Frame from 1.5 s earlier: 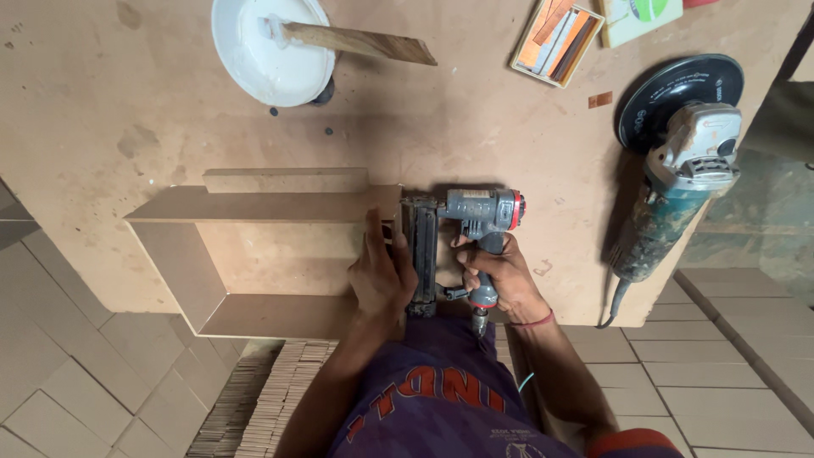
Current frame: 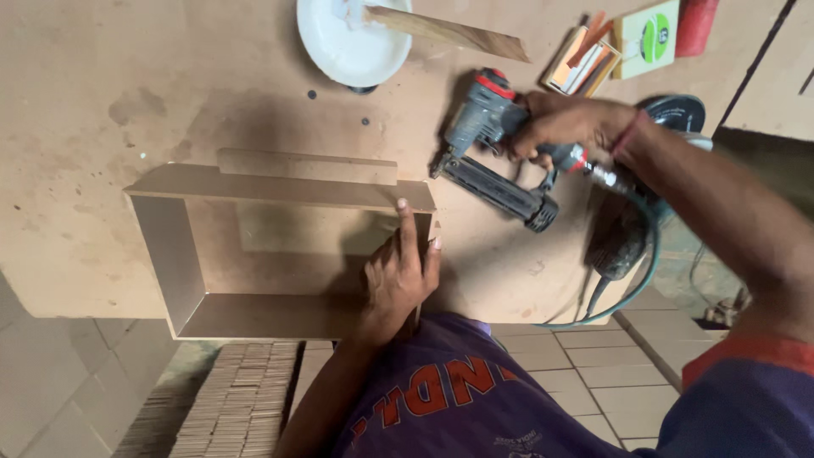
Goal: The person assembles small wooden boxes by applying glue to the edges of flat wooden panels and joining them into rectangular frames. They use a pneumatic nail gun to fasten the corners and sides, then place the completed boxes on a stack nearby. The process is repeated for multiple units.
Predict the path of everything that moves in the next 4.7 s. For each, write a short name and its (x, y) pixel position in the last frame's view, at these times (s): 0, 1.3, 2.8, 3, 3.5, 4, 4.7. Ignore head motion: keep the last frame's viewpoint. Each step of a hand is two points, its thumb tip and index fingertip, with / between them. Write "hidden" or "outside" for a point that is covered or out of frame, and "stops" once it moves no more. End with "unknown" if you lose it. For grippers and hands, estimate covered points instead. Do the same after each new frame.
pneumatic nail gun: (496, 150) (494, 139) (473, 197) (475, 201) (353, 177) (194, 107) (221, 117)
rectangular wooden box frame: (286, 254) (303, 261) (233, 281) (252, 264) (263, 255) (245, 238) (254, 215)
left hand: (436, 239)/(400, 200) (448, 240)/(413, 204) (154, 225)/(95, 184) (163, 209)/(128, 163) (184, 208)/(150, 158) (159, 213)/(128, 169) (142, 189)/(143, 187)
right hand: (514, 159)/(505, 150) (520, 147)/(504, 136) (484, 222)/(503, 199) (476, 223)/(496, 205) (361, 222)/(383, 220) (197, 123)/(217, 124) (230, 123)/(240, 115)

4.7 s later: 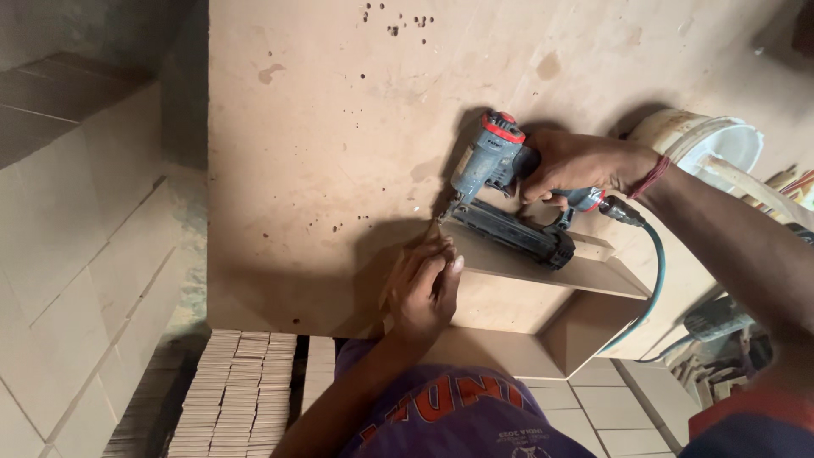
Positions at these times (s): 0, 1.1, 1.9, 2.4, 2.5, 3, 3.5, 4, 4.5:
pneumatic nail gun: (509, 184) (506, 192) (518, 191) (522, 191) (522, 193) (525, 189) (528, 197) (425, 229) (437, 232)
rectangular wooden box frame: (521, 299) (528, 306) (527, 299) (520, 292) (520, 292) (519, 302) outside stops
left hand: (456, 259)/(452, 254) (456, 269)/(451, 261) (457, 266)/(457, 251) (414, 258)/(412, 238) (412, 257)/(407, 236) (411, 242)/(405, 214) (384, 227)/(386, 204) (363, 202)/(386, 183) (386, 192)/(437, 197)
right hand: (525, 201)/(536, 196) (526, 207)/(531, 202) (536, 210)/(531, 199) (540, 218)/(552, 214) (539, 218)/(546, 210) (546, 231)/(538, 213) (537, 217)/(526, 198) (368, 257)/(443, 228) (377, 243)/(440, 238)

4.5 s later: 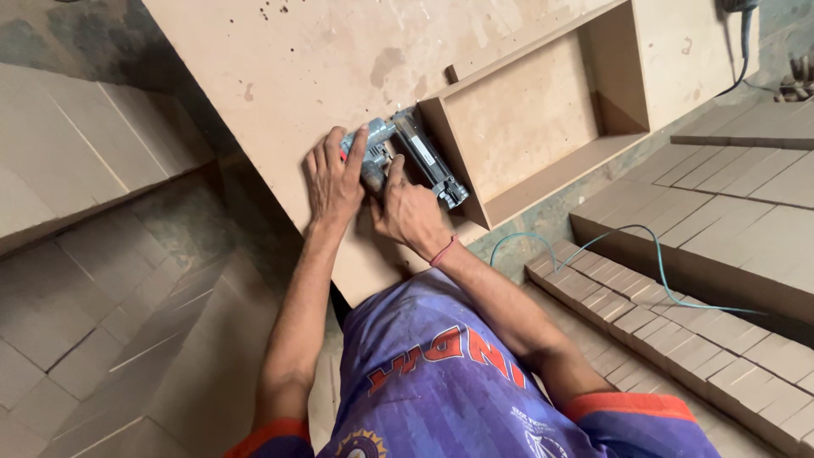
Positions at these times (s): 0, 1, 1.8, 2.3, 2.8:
pneumatic nail gun: (397, 153) (394, 150) (396, 144) (397, 141) (493, 175)
left hand: (348, 169)/(363, 128) (345, 162)/(363, 121) (351, 148)/(362, 117) (349, 146)/(360, 118) (427, 205)/(425, 161)
right hand: (375, 201)/(405, 157) (373, 200)/(403, 155) (373, 198)/(405, 147) (371, 199)/(404, 149) (489, 232)/(517, 151)

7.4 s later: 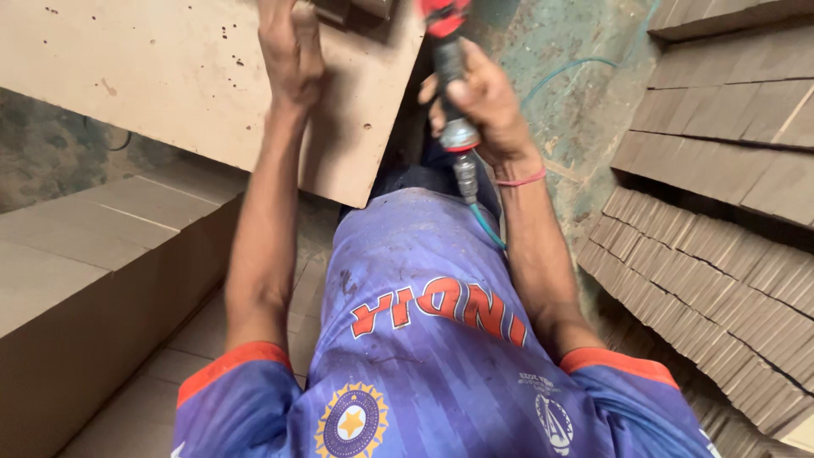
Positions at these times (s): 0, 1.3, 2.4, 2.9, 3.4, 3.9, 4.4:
pneumatic nail gun: (449, 64) (400, 91) (398, 88) (511, 76) outside outside hidden
rectangular wooden box frame: hidden (376, 16) (376, 16) (376, 16) outside outside outside
right hand: (453, 98)/(450, 47) (388, 155)/(409, 97) (383, 159)/(405, 95) (515, 117)/(551, 48) outside outside outside

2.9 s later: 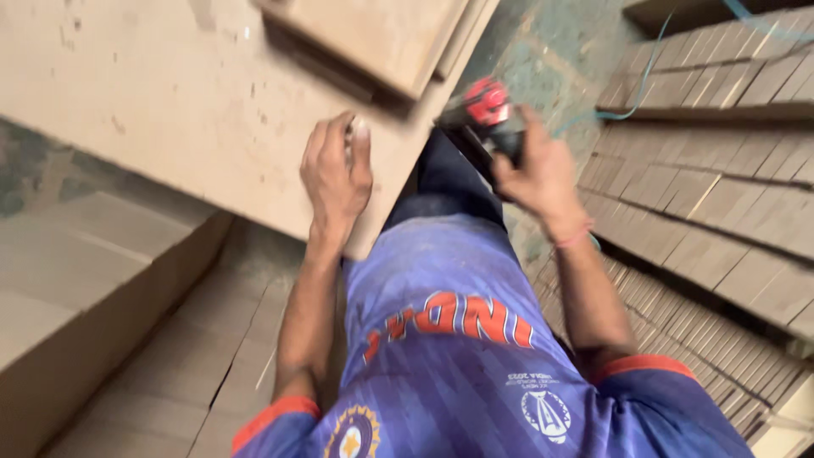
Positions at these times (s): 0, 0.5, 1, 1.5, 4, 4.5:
pneumatic nail gun: (490, 125) outside outside hidden outside outside
rectangular wooden box frame: (369, 32) (396, 44) (403, 16) outside hidden hidden
left hand: (364, 127)/(355, 115) (369, 166)/(309, 163) (381, 164)/(353, 165) (162, 374)/(87, 413) (152, 255)/(135, 253) (270, 200)/(266, 203)
right hand: (497, 157)/(521, 103) outside outside outside unknown

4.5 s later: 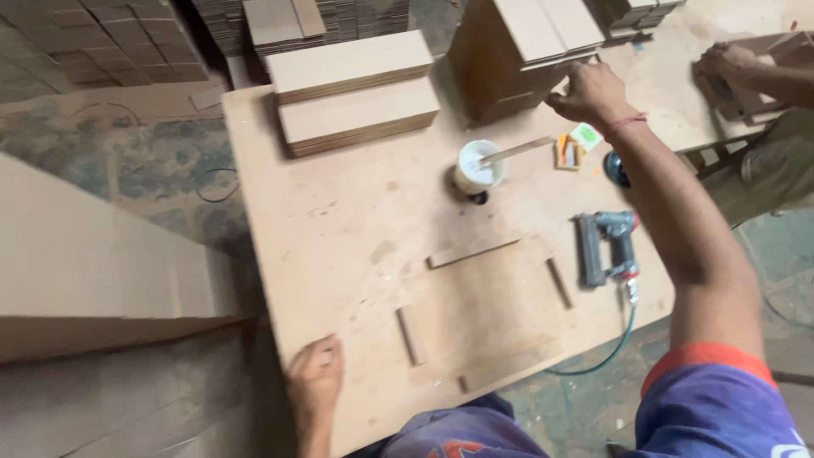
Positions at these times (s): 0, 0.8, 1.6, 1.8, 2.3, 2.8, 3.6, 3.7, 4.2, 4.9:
pair of flat wooden panels: (528, 28) outside (408, 285) (413, 325) (455, 379) (484, 345) (464, 340) (457, 338) (424, 352) (429, 351)
wooden glue stick: (515, 150) (515, 150) (515, 150) (515, 150) (515, 150) (515, 150) (515, 150) (515, 150) (497, 164) (485, 230)
left hand: (331, 342)/(329, 342) (392, 315)/(387, 316) (391, 284)/(365, 262) (374, 333)/(377, 292) (464, 385)/(429, 328) (498, 354)/(462, 307) (466, 357)/(442, 311) (461, 359)/(435, 312) (442, 383)/(398, 345) (441, 368)/(411, 324)
right hand: (543, 97)/(558, 80) (473, 35)/(488, 26) (454, 326)/(449, 312) (456, 339)/(449, 336) (442, 342)/(442, 289) (473, 306)/(467, 266) (456, 272)/(442, 234) (471, 212)/(455, 186) (478, 176)/(480, 180) (485, 240)/(477, 247)

